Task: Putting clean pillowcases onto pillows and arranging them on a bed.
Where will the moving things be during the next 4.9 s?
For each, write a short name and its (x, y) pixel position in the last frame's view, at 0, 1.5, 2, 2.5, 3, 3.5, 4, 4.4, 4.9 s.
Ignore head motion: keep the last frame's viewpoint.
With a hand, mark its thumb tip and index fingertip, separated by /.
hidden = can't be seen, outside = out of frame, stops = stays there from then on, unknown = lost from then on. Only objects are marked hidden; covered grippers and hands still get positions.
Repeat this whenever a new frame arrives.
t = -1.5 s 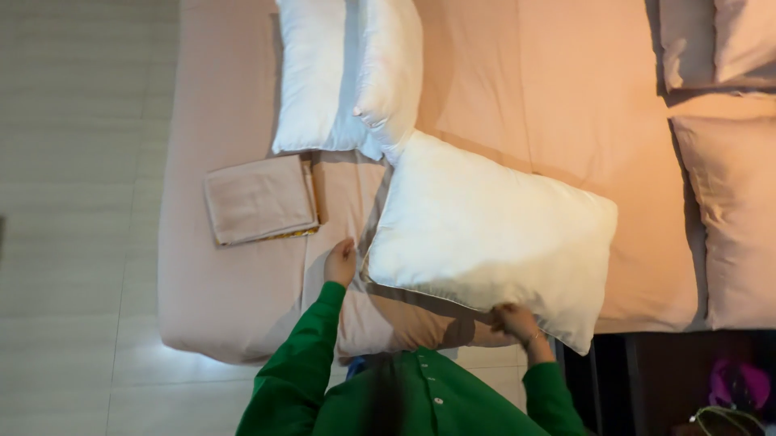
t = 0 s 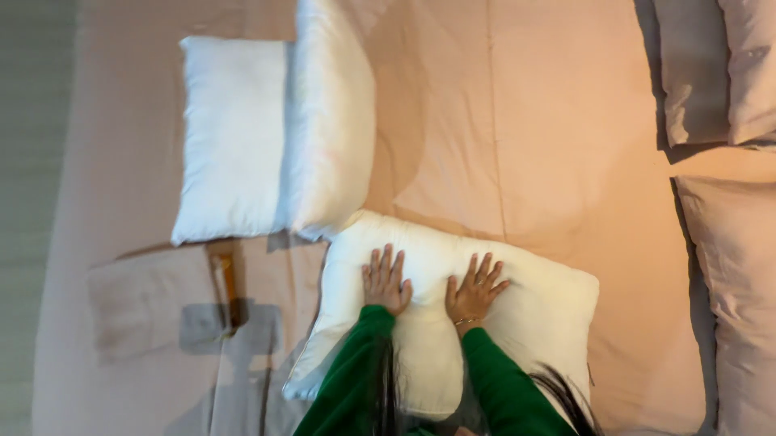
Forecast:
large white pillow: (446, 315) (429, 412) stops
peach pillowcase: (155, 300) (162, 334) outside outside (453, 370) (445, 362) (433, 377) outside outside
left hand: (407, 280)/(398, 252) (187, 304)/(197, 299) outside outside (349, 373)/(358, 370) (338, 333)/(325, 322) (346, 354)/(342, 347) outside outside
right hand: (451, 276)/(477, 254) (415, 363)/(449, 340) (299, 428)/(269, 423) (508, 386)/(499, 369) (543, 340)/(539, 336) (546, 327)/(565, 319) (525, 337)/(535, 325) outside/(384, 429) (456, 414)/(450, 394)

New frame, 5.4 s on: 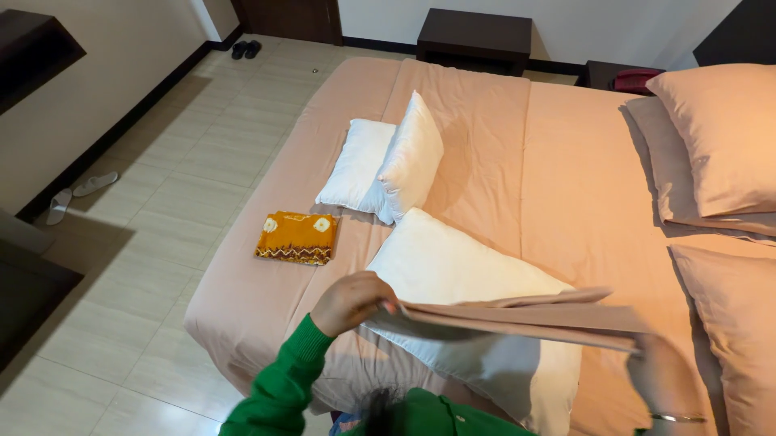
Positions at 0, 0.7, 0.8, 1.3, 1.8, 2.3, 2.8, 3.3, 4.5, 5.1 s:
peach pillowcase: (509, 320) (564, 302) (564, 318) (497, 145) (469, 253) (465, 289) (467, 302) (465, 293) (428, 254) (299, 144)
left hand: (374, 298)/(386, 292) (337, 291)/(334, 280) (354, 304)/(340, 296) (322, 94)/(332, 73) (377, 341)/(359, 318) (397, 347)/(379, 323) (404, 324)/(419, 323) (425, 337)/(428, 331) (290, 275)/(281, 252) (209, 189)/(203, 176)
right hand: (642, 353)/(634, 337) (710, 261)/(709, 255) (687, 235)/(684, 229) (724, 226)/(713, 220) (533, 384)/(541, 377) (494, 391)/(506, 386) (416, 370)/(421, 353) (449, 333)/(455, 343) (424, 192)/(418, 188) (381, 125)/(375, 121)

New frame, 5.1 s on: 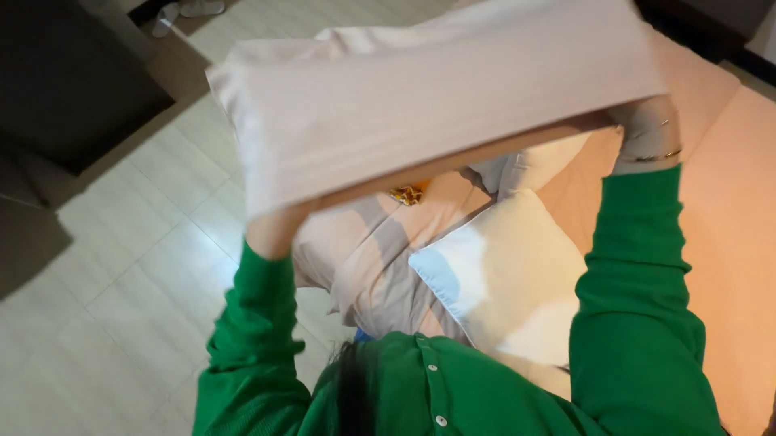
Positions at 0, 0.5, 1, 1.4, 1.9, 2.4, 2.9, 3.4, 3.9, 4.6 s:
large white pillow: (527, 285) (527, 285) (527, 285) (527, 285) (593, 366) (637, 395) outside (548, 411) (528, 350) (505, 321)
peach pillowcase: (436, 103) (423, 167) (419, 179) (426, 177) (418, 182) (419, 182) (425, 181) (414, 179) (412, 168) (403, 177)
left hand: (322, 148)/(318, 125) (404, 272)/(399, 266) (394, 302)/(386, 292) (388, 294)/(394, 280) (376, 280)/(376, 272) (382, 267)/(390, 255) (395, 275)/(406, 245) (394, 279)/(406, 265) (404, 277)/(403, 246) (396, 295)/(408, 277)
right hand: (541, 101)/(533, 89) (502, 210)/(505, 200) (473, 307)/(497, 281) (478, 332)/(489, 304) (517, 340)/(524, 322) (602, 407)/(620, 386) (511, 411)/(510, 388) (472, 364)/(479, 341) (460, 317)/(470, 297) (407, 295)/(406, 275)

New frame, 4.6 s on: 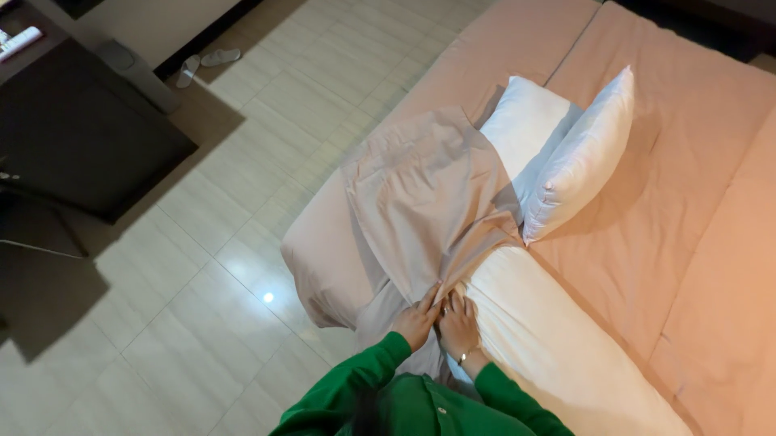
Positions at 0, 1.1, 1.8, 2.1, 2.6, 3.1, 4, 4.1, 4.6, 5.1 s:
large white pillow: (552, 345) (578, 322) (578, 322) (584, 364) (549, 368) (539, 359) (544, 343) (540, 337) (549, 312) (571, 327)
peach pillowcase: (424, 200) (431, 211) (454, 206) (472, 218) (446, 225) (442, 226) (480, 244) (480, 240) (472, 225) (471, 224)
left hand: (428, 320)/(439, 301) (418, 348)/(427, 336) (430, 339)/(439, 326) (436, 334)/(435, 322) (472, 282)/(479, 262) (512, 275)/(525, 263) (435, 290)/(433, 291) (429, 296)/(429, 291) (442, 282)/(436, 278) (437, 295)/(435, 289)
right hand: (440, 319)/(436, 298) (503, 265)/(510, 254) (543, 239)/(551, 235) (535, 254)/(573, 216) (482, 265)/(489, 238) (487, 285)/(490, 275) (562, 307)/(570, 288) (567, 299)/(576, 280) (485, 331)/(513, 309) (494, 354)/(494, 330)

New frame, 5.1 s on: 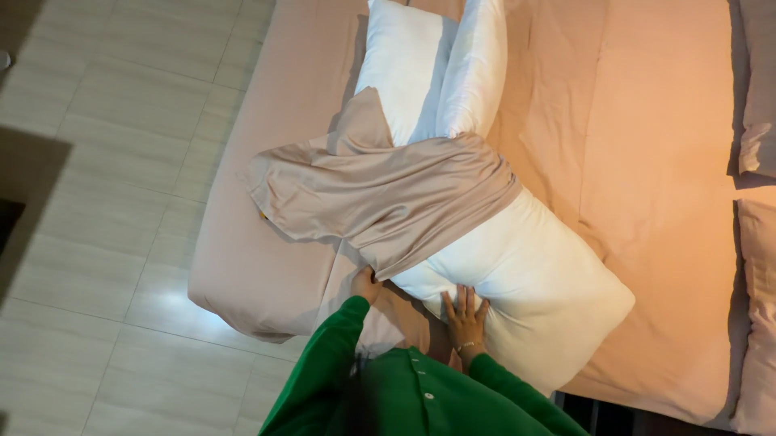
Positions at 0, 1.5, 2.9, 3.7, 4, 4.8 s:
large white pillow: (509, 260) (511, 344) (482, 327) (498, 305) (570, 300) (534, 360)
peach pillowcase: (388, 191) (375, 263) (395, 263) (396, 257) (396, 235) (403, 278)
left hand: (381, 276)/(378, 271) (465, 326)/(468, 319) (433, 377)/(433, 369) (429, 360)/(422, 362) (452, 337)/(447, 325) (462, 299)/(454, 292)
right hand: (452, 311)/(445, 290) (444, 317)/(443, 303) (466, 276)/(456, 264) (533, 240)/(536, 241) (551, 302)/(558, 283) (476, 336)/(474, 286)

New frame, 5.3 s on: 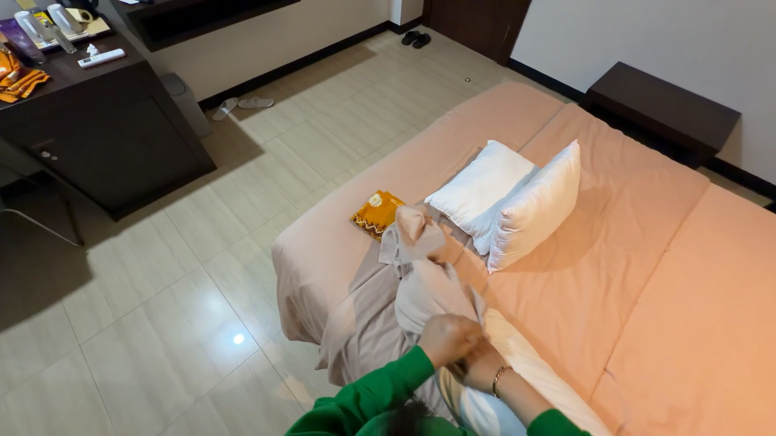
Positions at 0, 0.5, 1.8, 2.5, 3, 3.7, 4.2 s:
large white pillow: (485, 369) (471, 376) (519, 355) (506, 344) (504, 352) (488, 381) (449, 359)
peach pillowcase: (427, 281) (428, 294) (459, 293) (430, 272) (428, 279) (420, 305) (427, 285)
left hand: (479, 336)/(477, 336) (470, 367)/(470, 360) (423, 399)/(422, 391) (456, 310)/(459, 288) (465, 343)/(462, 313) (446, 363)/(454, 353) (466, 369)/(479, 356)
right hand: (445, 366)/(454, 360) (459, 383)/(468, 378) (566, 294)/(567, 295) (455, 345)/(462, 343) (474, 363)/(469, 355) (442, 326)/(444, 313) (432, 295)/(435, 278)

